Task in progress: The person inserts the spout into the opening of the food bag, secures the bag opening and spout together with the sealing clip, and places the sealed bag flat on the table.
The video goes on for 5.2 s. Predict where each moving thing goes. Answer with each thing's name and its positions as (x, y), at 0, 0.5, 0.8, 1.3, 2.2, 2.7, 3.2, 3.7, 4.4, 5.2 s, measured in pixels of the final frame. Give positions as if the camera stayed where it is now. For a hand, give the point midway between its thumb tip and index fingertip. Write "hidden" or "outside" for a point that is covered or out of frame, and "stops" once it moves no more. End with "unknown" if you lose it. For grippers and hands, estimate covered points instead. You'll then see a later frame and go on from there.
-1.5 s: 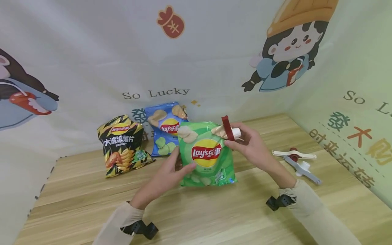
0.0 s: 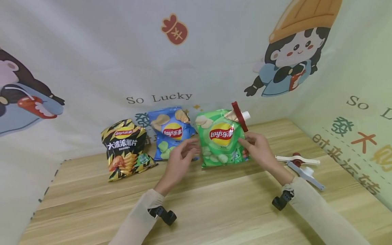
blue Lay's chip bag: (171, 131) (171, 131) (171, 131) (171, 131) (175, 138) (179, 142) (190, 152) (186, 158) (166, 184) (184, 194)
left hand: (193, 142) (168, 145) (174, 152) (176, 157) (182, 164) (179, 162) (171, 152) (169, 152) (156, 172) (164, 177)
right hand: (231, 140) (230, 137) (232, 136) (233, 134) (188, 148) (194, 149) (206, 162) (206, 168) (198, 182) (214, 189)

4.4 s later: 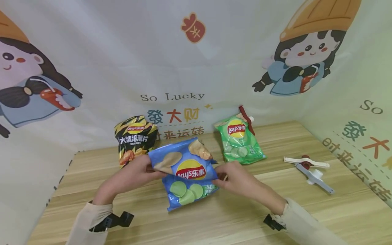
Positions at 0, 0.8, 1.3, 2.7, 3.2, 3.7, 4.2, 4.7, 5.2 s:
blue Lay's chip bag: (186, 174) (203, 184) stops
gray sealing clip: (314, 178) (314, 178) hidden (253, 167) (228, 167) (215, 193) (208, 173) (209, 168) (212, 171)
white capped spout: (317, 175) (317, 175) (317, 175) (257, 168) (232, 169) (221, 193) (217, 176) (219, 167) (221, 166)
left hand: (167, 167) (173, 172) (170, 170) (208, 174) (212, 162) (213, 171) (198, 158) (199, 163) (199, 176)
right hand: (207, 179) (223, 186) (280, 164) (250, 153) (223, 148) (206, 162) (200, 170) (204, 166) (207, 170)

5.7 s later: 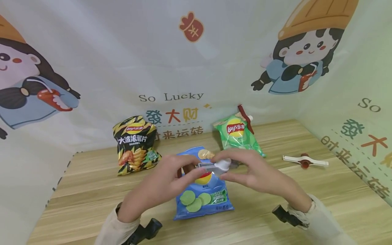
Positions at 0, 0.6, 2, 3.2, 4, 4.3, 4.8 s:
gray sealing clip: (214, 167) (212, 165) (235, 201) (245, 201) stops
white capped spout: (222, 165) (219, 164) (227, 146) stops
left hand: (199, 171) (192, 164) (215, 183) (202, 159) (182, 148) (181, 147) (185, 146)
right hand: (210, 167) (210, 163) (221, 144) stops

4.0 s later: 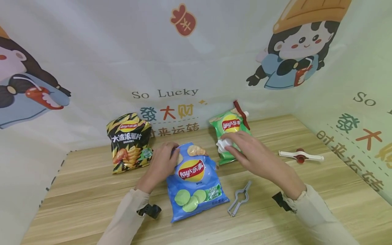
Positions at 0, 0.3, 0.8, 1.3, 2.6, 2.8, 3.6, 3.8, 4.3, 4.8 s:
blue Lay's chip bag: (195, 181) (195, 181) (195, 180) (195, 179) (192, 181) (192, 181) (190, 188) stops
white capped spout: (224, 145) (224, 144) (224, 143) (223, 144) (210, 156) (209, 157) (207, 161) stops
left hand: (177, 146) (176, 145) (180, 143) (181, 145) (200, 161) (198, 161) (193, 158) (199, 165) (197, 163) (200, 168)
right hand: (216, 143) (216, 143) (217, 142) (216, 143) (203, 155) (202, 155) (201, 159) stops

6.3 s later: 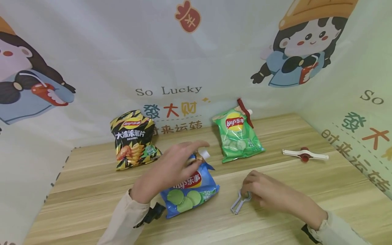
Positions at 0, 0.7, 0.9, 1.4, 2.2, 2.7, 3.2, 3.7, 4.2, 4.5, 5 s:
gray sealing clip: (242, 199) (242, 183) (240, 181) (221, 176) (207, 164) (206, 163) (205, 161) (206, 160) (206, 160) (207, 160) (207, 155)
white capped spout: (203, 154) (204, 155) (204, 155) (202, 150) (199, 146) (201, 147) (210, 159) (213, 163) (213, 162) stops
left hand: (201, 151) (201, 149) (201, 148) (197, 146) (194, 143) (195, 145) (203, 153) (201, 152) (200, 147) (201, 148) (189, 150)
right hand: (240, 190) (238, 185) (235, 183) (219, 179) (207, 168) (206, 166) (203, 157) (202, 160) (203, 159) stops

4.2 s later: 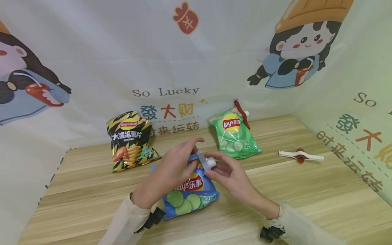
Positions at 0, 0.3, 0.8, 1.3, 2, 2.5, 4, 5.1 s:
blue Lay's chip bag: (190, 188) (191, 188) (189, 186) (190, 188) (197, 186) (197, 187) (197, 193) (196, 190)
gray sealing clip: (203, 161) (204, 161) (203, 156) (202, 160) (206, 157) (206, 158) (214, 173) (210, 166)
white capped spout: (210, 163) (210, 161) (212, 161) (209, 162) (214, 160) (215, 162) (219, 168) (218, 169)
left hand: (197, 148) (198, 149) (186, 151) (194, 154) (198, 151) (198, 145) (208, 160) (199, 157)

